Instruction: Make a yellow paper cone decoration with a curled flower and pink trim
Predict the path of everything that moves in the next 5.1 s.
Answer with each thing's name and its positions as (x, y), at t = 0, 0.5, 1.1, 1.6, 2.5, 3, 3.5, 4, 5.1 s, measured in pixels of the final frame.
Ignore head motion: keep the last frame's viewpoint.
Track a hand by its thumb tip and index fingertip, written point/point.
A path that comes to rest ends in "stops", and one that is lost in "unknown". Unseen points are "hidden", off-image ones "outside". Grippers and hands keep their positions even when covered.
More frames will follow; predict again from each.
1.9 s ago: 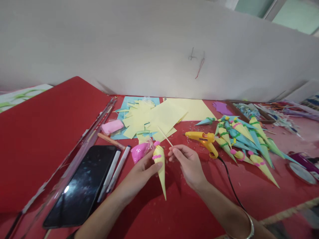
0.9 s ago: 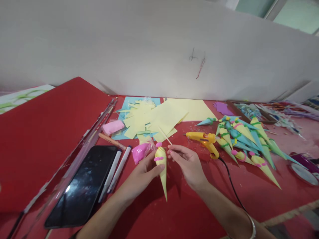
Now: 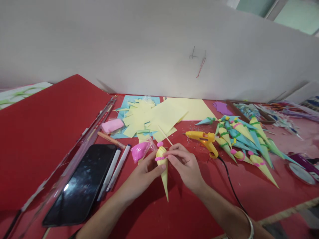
yellow paper cone with pink trim: (162, 167) (162, 167) (162, 167) (163, 167) (163, 167) (163, 166) (163, 166) (165, 164) (157, 179)
plastic bag of bright pink clay: (140, 151) (140, 151) (140, 151) (140, 151) (140, 151) (140, 151) (140, 151) (140, 151) (153, 157)
left hand: (167, 163)/(169, 148) (167, 164)/(170, 149) (167, 165)/(170, 148) (168, 167)/(169, 148) (168, 168)/(168, 148) (168, 168)/(169, 148) (168, 166)/(169, 148) (163, 162)/(161, 147) (150, 160)/(156, 148)
right hand: (168, 157)/(162, 157) (167, 158)/(165, 156) (168, 158)/(166, 157) (169, 160)/(167, 159) (167, 162)/(166, 158) (166, 163)/(166, 159) (168, 159)/(166, 157) (168, 154)/(167, 156) (168, 158)/(161, 155)

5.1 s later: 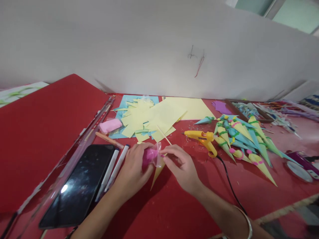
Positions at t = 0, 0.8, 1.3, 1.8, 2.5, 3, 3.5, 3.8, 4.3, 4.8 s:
yellow paper cone with pink trim: (158, 171) (158, 171) (158, 171) (158, 171) (158, 171) (161, 163) (158, 156) (157, 156) (158, 158) (158, 164)
plastic bag of bright pink clay: (151, 157) (154, 161) (158, 164) (157, 164) (138, 147) (137, 151) stops
left hand: (149, 160)/(154, 148) (158, 164)/(161, 149) (161, 168)/(165, 150) (158, 166)/(164, 150) (158, 160)/(159, 147) (162, 165)/(163, 148) (160, 157)/(161, 147) (160, 156)/(162, 148) (161, 160)/(163, 149) (159, 157)/(162, 149)
right hand: (166, 158)/(160, 155) (163, 161)/(158, 154) (162, 162)/(159, 165) (167, 155)/(166, 159) (168, 151)/(166, 154) (172, 148)/(168, 155) (174, 147)/(171, 151) (171, 149)/(168, 147) (168, 152)/(165, 150) (172, 150)/(168, 147)

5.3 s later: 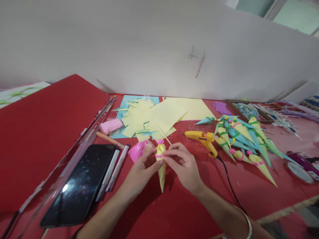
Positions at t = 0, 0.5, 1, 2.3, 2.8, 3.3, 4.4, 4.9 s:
plastic bag of bright pink clay: (138, 151) (138, 151) (138, 151) (138, 151) (138, 151) (138, 151) (152, 158) (157, 160)
left hand: (164, 159)/(165, 148) (164, 159)/(165, 147) (164, 161)/(163, 148) (155, 166)/(155, 144) (102, 166)/(103, 150) (133, 155)/(134, 144) (162, 162)/(153, 143) (166, 167)/(159, 147)
right hand: (165, 158)/(161, 156) (166, 157)/(162, 154) (166, 158)/(165, 153) (161, 158)/(163, 143) stops

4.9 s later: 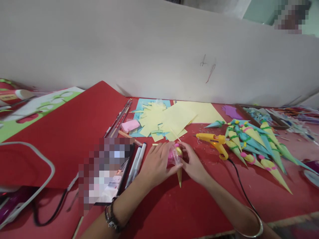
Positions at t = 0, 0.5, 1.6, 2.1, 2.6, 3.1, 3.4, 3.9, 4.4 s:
yellow paper cone with pink trim: (178, 165) (179, 169) (181, 172) stops
plastic bag of bright pink clay: (172, 156) (171, 156) (178, 161) (179, 161) (180, 159) (178, 160) (178, 160) (177, 159) (169, 152)
left hand: (182, 163)/(175, 145) (178, 158)/(173, 146) (175, 159)/(181, 151) (179, 160)/(181, 150) (178, 160)/(181, 150) (179, 160)/(179, 148) (179, 160)/(179, 149) (178, 160)/(178, 147) (173, 153)/(168, 141)
right hand: (176, 156)/(178, 143) (178, 154)/(178, 144) (178, 160)/(174, 162) (182, 156)/(180, 162) (179, 159)/(180, 161) (181, 157)/(178, 161) (180, 159)/(179, 160) (185, 153)/(179, 152) (184, 153)/(179, 153)

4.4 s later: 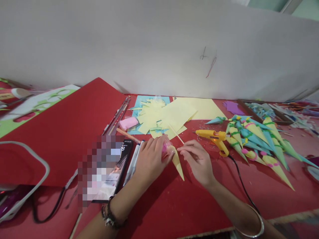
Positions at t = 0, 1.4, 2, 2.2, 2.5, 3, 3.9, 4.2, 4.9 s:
yellow paper cone with pink trim: (177, 162) (176, 160) (174, 155) (175, 156) (173, 154) (171, 152) (170, 150) (172, 153) (178, 155)
plastic bag of bright pink clay: (166, 149) (148, 147) stops
left hand: (171, 150)/(166, 138) (174, 153)/(168, 145) (174, 156)/(171, 138) (176, 155)/(175, 145) (177, 152)/(175, 146) (178, 151)/(177, 147) (174, 149)/(175, 143) (172, 150)/(172, 141) (179, 153)/(179, 143)
right hand: (182, 151)/(177, 150) (178, 149)/(176, 150) (181, 146)/(179, 145) (182, 145)/(181, 145) (182, 146)/(179, 143) (186, 142)/(182, 145) (184, 145)/(181, 143) (184, 143)/(181, 142) (181, 149)/(178, 148)

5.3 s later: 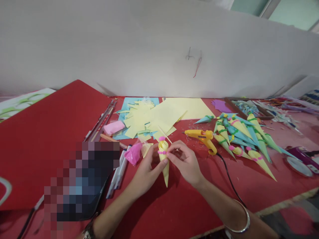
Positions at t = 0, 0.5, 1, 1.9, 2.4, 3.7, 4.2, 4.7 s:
plastic bag of bright pink clay: (134, 153) (134, 153) (134, 153) (134, 153) (134, 153) (142, 150) (153, 154) (159, 160)
left hand: (167, 158)/(166, 146) (167, 158)/(166, 145) (168, 159)/(167, 145) (166, 158)/(166, 145) (165, 158)/(166, 143) (143, 150)/(141, 139) (158, 157)/(157, 142) (163, 162)/(165, 149)
right hand: (168, 153)/(168, 154) (168, 153)/(170, 151) (168, 153)/(170, 150) (168, 153)/(169, 148) (166, 156)/(166, 138) (165, 158)/(165, 146) (167, 151)/(169, 143) (163, 161)/(158, 157)

